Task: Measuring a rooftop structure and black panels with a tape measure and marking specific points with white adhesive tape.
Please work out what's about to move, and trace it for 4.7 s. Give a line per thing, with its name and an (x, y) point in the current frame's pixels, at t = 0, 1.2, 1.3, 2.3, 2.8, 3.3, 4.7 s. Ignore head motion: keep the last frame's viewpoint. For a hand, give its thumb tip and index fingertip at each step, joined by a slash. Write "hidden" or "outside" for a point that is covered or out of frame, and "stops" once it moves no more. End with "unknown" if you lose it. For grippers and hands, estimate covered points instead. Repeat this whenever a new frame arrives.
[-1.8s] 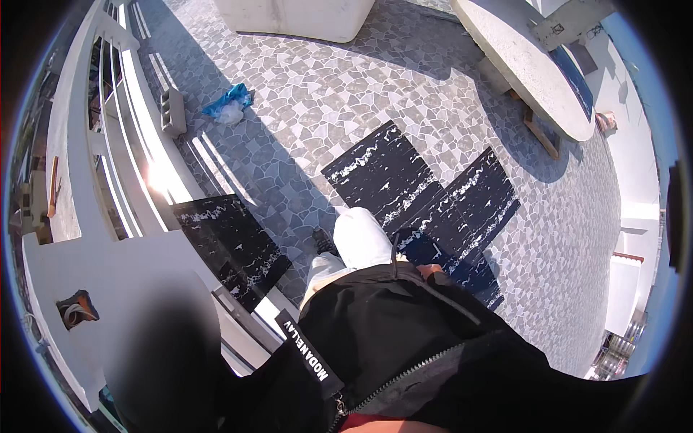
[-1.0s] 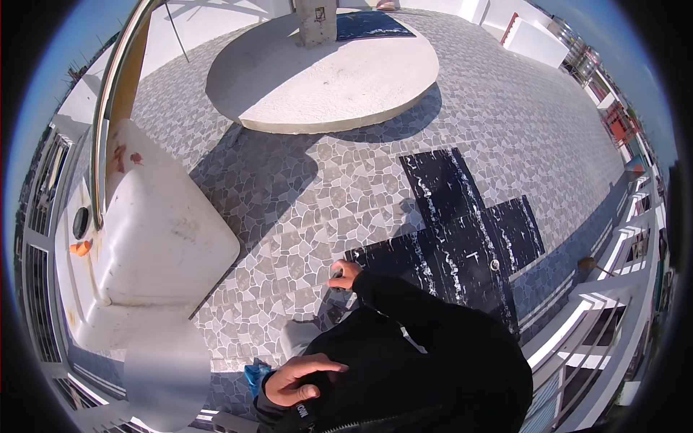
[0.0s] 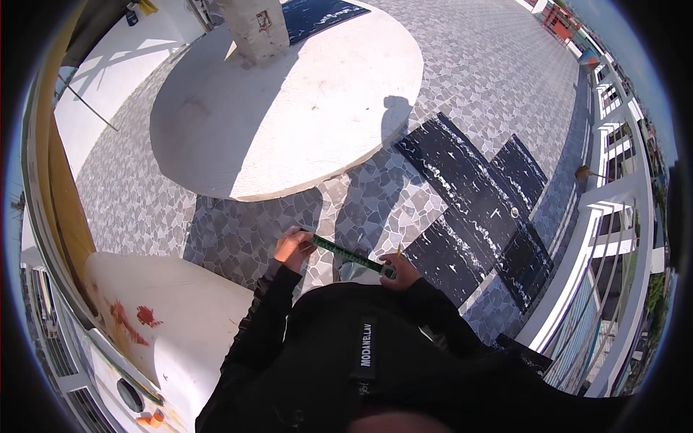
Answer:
green tape measure: (349, 254) (348, 133) (349, 131) (361, 138) (360, 137) (354, 135) (355, 132)
yellow pencil: (400, 251) hidden hidden (461, 217) (463, 214) hidden (444, 199)
left hand: (303, 233)/(302, 233) (336, 116)/(339, 124) (340, 120)/(343, 128) (291, 166)/(301, 161) (276, 186)/(305, 150) (280, 190)/(302, 166) (347, 174)/(351, 176)
right hand: (382, 280)/(383, 259) (436, 260)/(442, 250) (435, 253)/(441, 244) (447, 231)/(449, 223) (447, 228)/(451, 219) (441, 217)/(444, 210) (434, 210)/(435, 205)

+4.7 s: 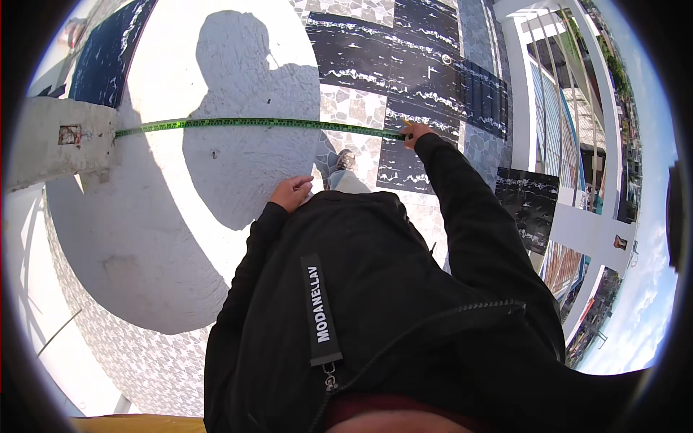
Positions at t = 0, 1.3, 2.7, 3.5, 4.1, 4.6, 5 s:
left hand: (309, 186)/(311, 179) (299, 153)/(287, 134) (222, 120)/(198, 122) (197, 126)/(189, 124) (166, 121)/(162, 126) stops
right hand: (407, 143)/(402, 133) (403, 139)/(397, 128) (412, 140)/(406, 125) (418, 139)/(414, 127) (427, 143)/(422, 130) (426, 144)/(422, 131) (422, 152)/(421, 140)

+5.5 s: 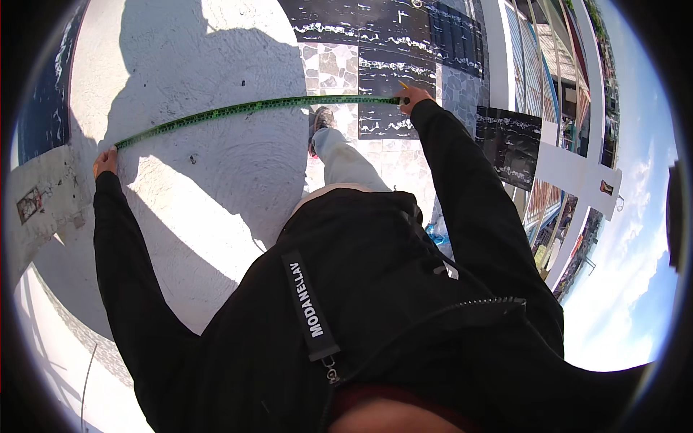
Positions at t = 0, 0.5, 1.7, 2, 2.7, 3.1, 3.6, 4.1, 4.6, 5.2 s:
green tape measure: (254, 106) (238, 110) (290, 143) (253, 120) (234, 106) (231, 115) (238, 109) (231, 117) (256, 114) (387, 118)
yellow pencil: (404, 86) (356, 83) (417, 131) (389, 94) (372, 80) (368, 85) (357, 80) (348, 84) (374, 107) (463, 149)
left hand: (114, 146)/(112, 152) (112, 150)/(110, 156) (158, 158)/(157, 159) (134, 159)/(132, 153) (131, 140)/(127, 144) (124, 147)/(121, 152) (115, 149)/(112, 156) (111, 158)/(107, 166) (112, 127)/(112, 125) (395, 98)/(397, 96)
right hand: (403, 107)/(395, 95) (362, 106)/(350, 93) (413, 150)/(408, 139) (388, 115)/(383, 106) (372, 99)/(366, 89) (366, 105)/(361, 96) (360, 102)/(352, 93) (355, 104)/(346, 96) (371, 132)/(365, 114) (452, 153)/(451, 144)

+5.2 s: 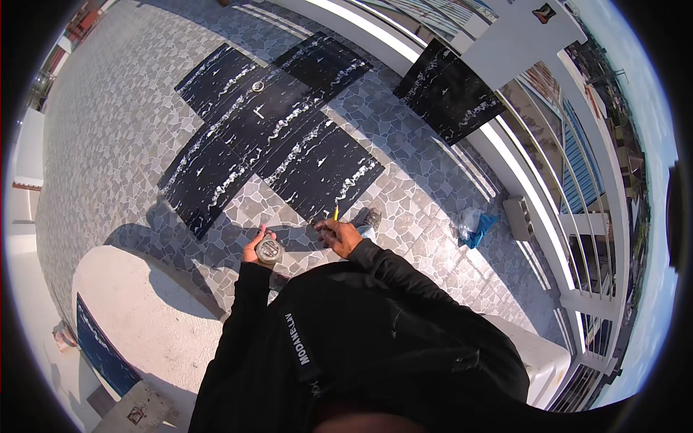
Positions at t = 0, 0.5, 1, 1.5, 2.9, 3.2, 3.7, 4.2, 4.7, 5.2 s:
green tape measure: (269, 250) (259, 264) hidden hidden (309, 76) (288, 91) (285, 95) stops
yellow pencil: (336, 214) (370, 143) (393, 96) (408, 66) (309, 63) (324, 47) (332, 54) (318, 61) stops
left hand: (258, 232)/(261, 225) (246, 251)/(249, 248) (346, 101)/(352, 100) (390, 80)/(378, 86) (306, 81)/(300, 80) (254, 128)/(253, 126) (243, 130)/(242, 130) stops
right hand: (324, 234)/(319, 225) (423, 151)/(420, 152) (435, 85)/(431, 86) (420, 67)/(416, 68) (313, 67)/(312, 68) (327, 54)/(326, 55) (332, 60)/(332, 61) (319, 67)/(318, 68) stops

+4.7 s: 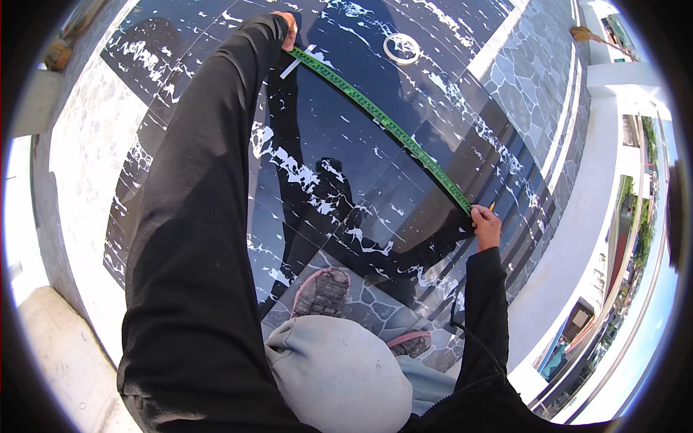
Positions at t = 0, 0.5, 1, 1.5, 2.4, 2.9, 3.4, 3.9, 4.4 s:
green tape measure: (388, 122) (388, 126) (389, 129) (378, 124) (375, 117) (398, 133) (381, 126) (383, 128) (385, 133)
yellow pencil: (491, 208) (490, 211) (486, 211) (485, 203) (484, 198) (490, 234) (481, 218) (478, 213) (478, 213)
left hand: (285, 48)/(288, 44) (291, 48)/(291, 45) (297, 54)/(296, 47) (285, 53)/(284, 50) (284, 48)/(278, 47) (284, 51)/(281, 46) (276, 43)/(273, 39) (279, 46)/(277, 42) (282, 47)/(280, 43)
right hand: (474, 211)/(471, 208) (473, 213)/(471, 210) (469, 214)/(465, 212) (469, 209)/(465, 207) (470, 204)/(466, 202) (496, 223)/(486, 217) (479, 210)/(476, 210) (475, 206)/(472, 206) (474, 207)/(472, 206)

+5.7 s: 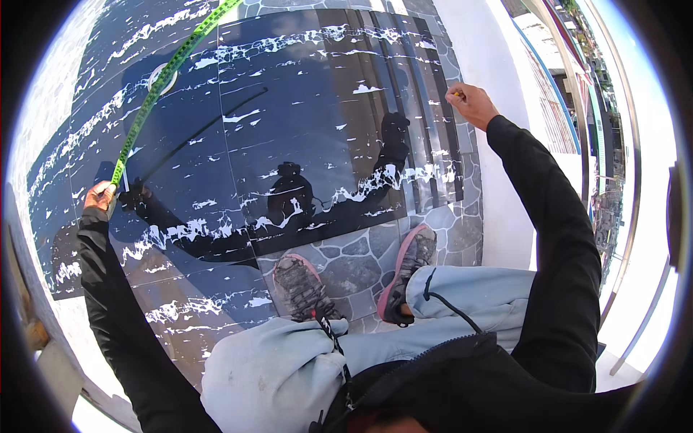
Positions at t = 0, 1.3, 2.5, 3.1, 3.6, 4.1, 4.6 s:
green tape measure: (155, 93) (182, 216) (182, 216) (182, 216) (182, 216) (182, 216) hidden
yellow pencil: (460, 96) hidden (406, 134) (406, 137) (406, 140) hidden hidden
roll of white adhesive tape: (163, 79) (165, 82) (371, 113) (369, 112) (355, 132) (361, 143) (365, 148)
left hand: (121, 181)/(122, 182) (170, 91)/(167, 83) (359, 121)/(355, 102) (352, 125)/(347, 106) (345, 144)/(356, 135) (339, 131)/(354, 115) (347, 134)/(360, 116)
right hand: (453, 98)/(455, 98) (401, 160)/(393, 150) (390, 113)/(372, 113) (397, 109)/(382, 106) (392, 135)/(366, 123) (393, 153)/(374, 151) (400, 149)/(377, 145)

